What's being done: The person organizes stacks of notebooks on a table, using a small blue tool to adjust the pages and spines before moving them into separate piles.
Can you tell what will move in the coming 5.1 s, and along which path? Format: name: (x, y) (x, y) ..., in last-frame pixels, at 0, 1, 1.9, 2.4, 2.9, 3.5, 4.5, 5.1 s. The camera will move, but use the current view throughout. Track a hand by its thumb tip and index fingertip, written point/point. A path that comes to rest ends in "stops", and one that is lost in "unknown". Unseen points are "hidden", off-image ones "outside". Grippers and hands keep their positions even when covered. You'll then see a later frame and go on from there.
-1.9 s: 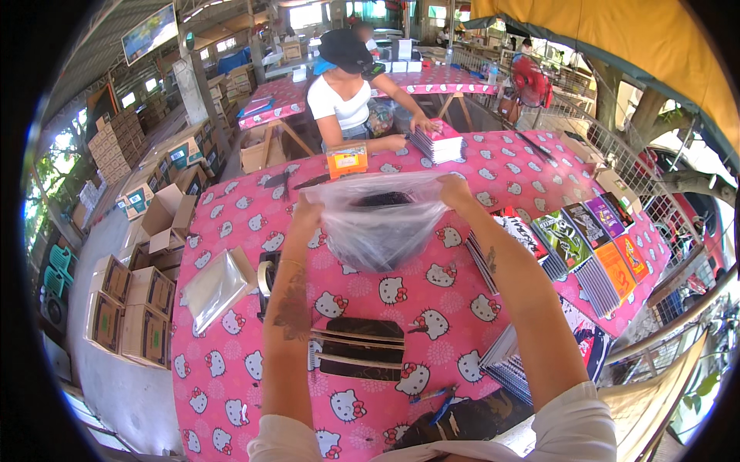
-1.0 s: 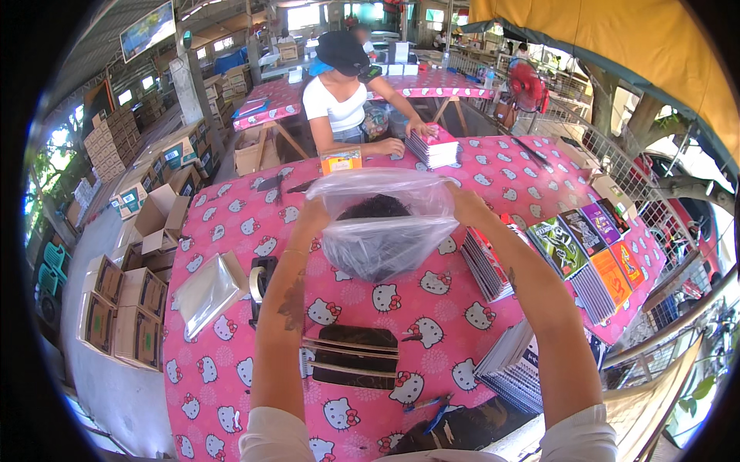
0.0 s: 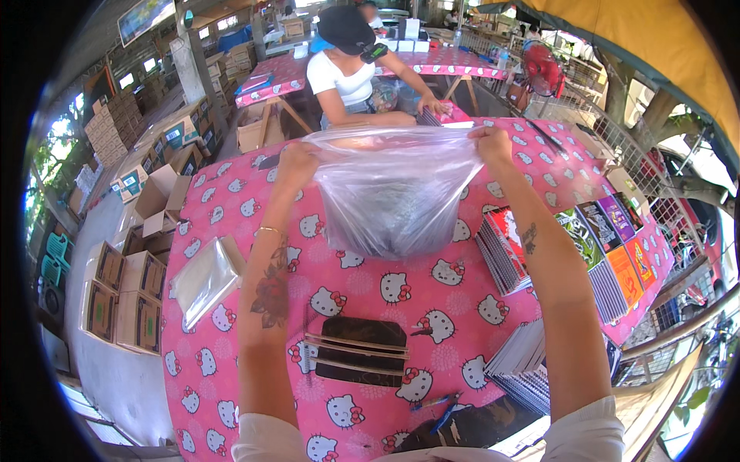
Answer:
clear plastic bag of black scraps: (391, 196) (383, 218) (385, 223) stops
stack of spiral notebooks with navy, white and red cover: (526, 363) (526, 363) (526, 363) (526, 363) (545, 352) (555, 352) stops
small blue-handled cutting pliers: (442, 408) (442, 408) (441, 410) (441, 411) (484, 373) (452, 320) (528, 388) (528, 391)
left hand: (306, 160)/(310, 162) (354, 205)/(359, 184) (465, 425)/(462, 397) (450, 418)/(441, 406) (489, 378)/(479, 365) (460, 327)/(449, 312) (530, 378)/(528, 374) (531, 382)/(531, 379)
right hand: (472, 144)/(464, 141) (407, 211)/(406, 193) (545, 319)/(528, 283) (607, 300)/(592, 296) (557, 367)/(546, 360) (510, 396)/(502, 391) (524, 348)/(517, 344) (518, 352)/(513, 343)

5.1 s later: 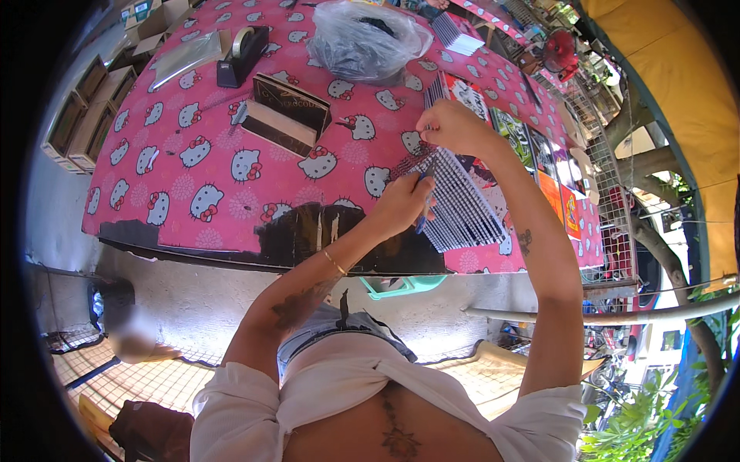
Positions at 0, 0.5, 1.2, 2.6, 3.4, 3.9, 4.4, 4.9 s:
small blue-handled cutting pliers: (424, 192) (427, 172) (423, 189) (414, 193) (410, 184) (406, 183) (403, 183) (401, 197)
left hand: (429, 180)/(430, 190) (434, 174)/(432, 188) (428, 184)/(427, 196) (420, 189)/(417, 202) (416, 191)/(411, 203) (413, 185)/(412, 197) (410, 186)/(408, 195) (407, 190)/(407, 201)
right hand: (426, 134)/(425, 128) (427, 145)/(426, 139) (421, 147)/(428, 141) (411, 150)/(419, 145) (407, 156)/(416, 153) (411, 167)/(411, 154) (406, 158)/(406, 156) (405, 164)/(404, 157)

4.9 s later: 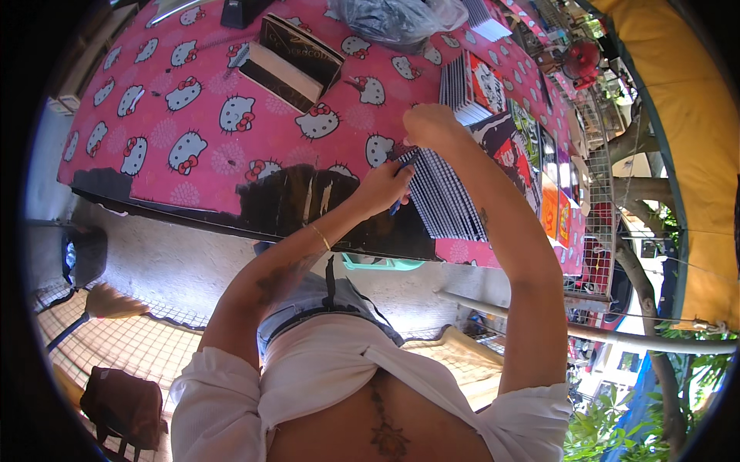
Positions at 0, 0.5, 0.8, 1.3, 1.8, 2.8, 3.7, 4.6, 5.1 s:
small blue-handled cutting pliers: (404, 173) (407, 179) (403, 175) (400, 167) (401, 167) (396, 174) (394, 175) (388, 197) (388, 194)
left hand: (412, 167)/(408, 178) (412, 177)/(410, 188) (411, 164)/(409, 176) (407, 165)/(405, 177) (407, 169)/(403, 182) (402, 177)/(397, 188) (398, 179)/(395, 191) (396, 175)/(392, 187) (397, 172)/(396, 182)
right hand: (413, 139)/(414, 130) (416, 133)/(414, 131) (413, 135)/(411, 132) (409, 140)/(408, 135) (408, 143)/(407, 138) (396, 145)/(401, 140) (398, 148)/(395, 143) (393, 151)/(390, 148) (387, 147)/(385, 144)

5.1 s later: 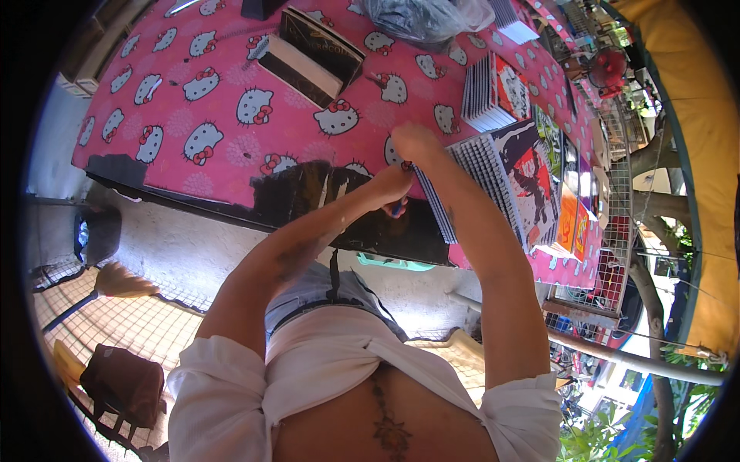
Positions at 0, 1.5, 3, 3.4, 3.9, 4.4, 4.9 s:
small blue-handled cutting pliers: (401, 194) (439, 176) (424, 180) (423, 184) (421, 172) (416, 181) (416, 184)
left hand: (412, 172)/(410, 182) (438, 162)/(446, 160) (427, 160)/(432, 170) (422, 161)/(424, 175) (428, 170)/(417, 157) (420, 165)/(420, 168) (415, 161)/(417, 177)
right hand: (402, 146)/(400, 143) (499, 119)/(506, 105) stops

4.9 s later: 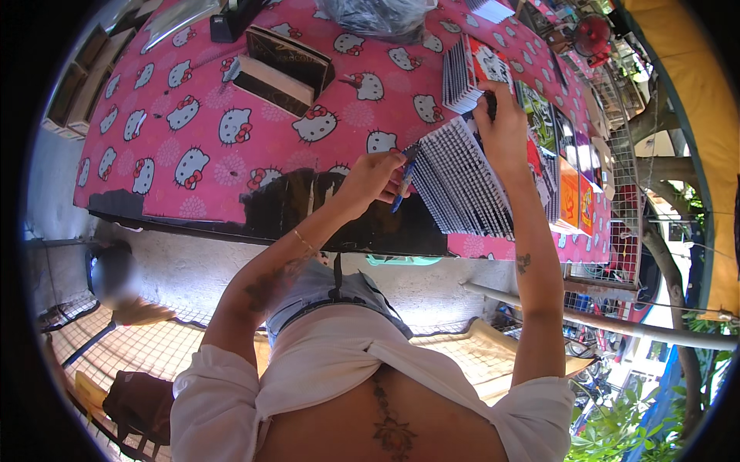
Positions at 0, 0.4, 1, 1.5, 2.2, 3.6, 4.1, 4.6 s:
small blue-handled cutting pliers: (405, 179) (404, 163) (392, 167) (391, 170) (389, 187) (384, 168) (388, 169) (389, 187)
left hand: (400, 156)/(406, 172) (403, 162)/(398, 159) (402, 166)/(397, 160) (398, 164)/(399, 163) (394, 167)/(399, 174) (384, 168)/(385, 175) (388, 167)/(380, 161) (382, 167)/(387, 181)

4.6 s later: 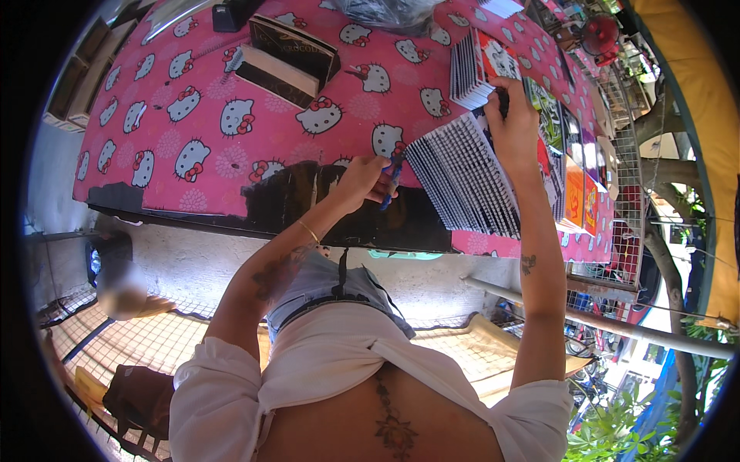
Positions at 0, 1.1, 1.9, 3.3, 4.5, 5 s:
small blue-handled cutting pliers: (393, 181) (385, 181) (385, 183) (391, 172) (332, 155) (327, 149)
bunch of black spiral coil offcuts: (502, 100) (502, 99) (500, 102) (501, 99) outside hidden
left hand: (386, 161)/(392, 175) (385, 157)/(387, 171) (384, 166)/(384, 173) (388, 157)/(390, 168) (333, 194)/(342, 167) (262, 141)/(265, 113)
right hand: (492, 96)/(498, 82) (493, 96)/(498, 82) (492, 100)/(498, 85) (491, 98)/(499, 85) outside outside

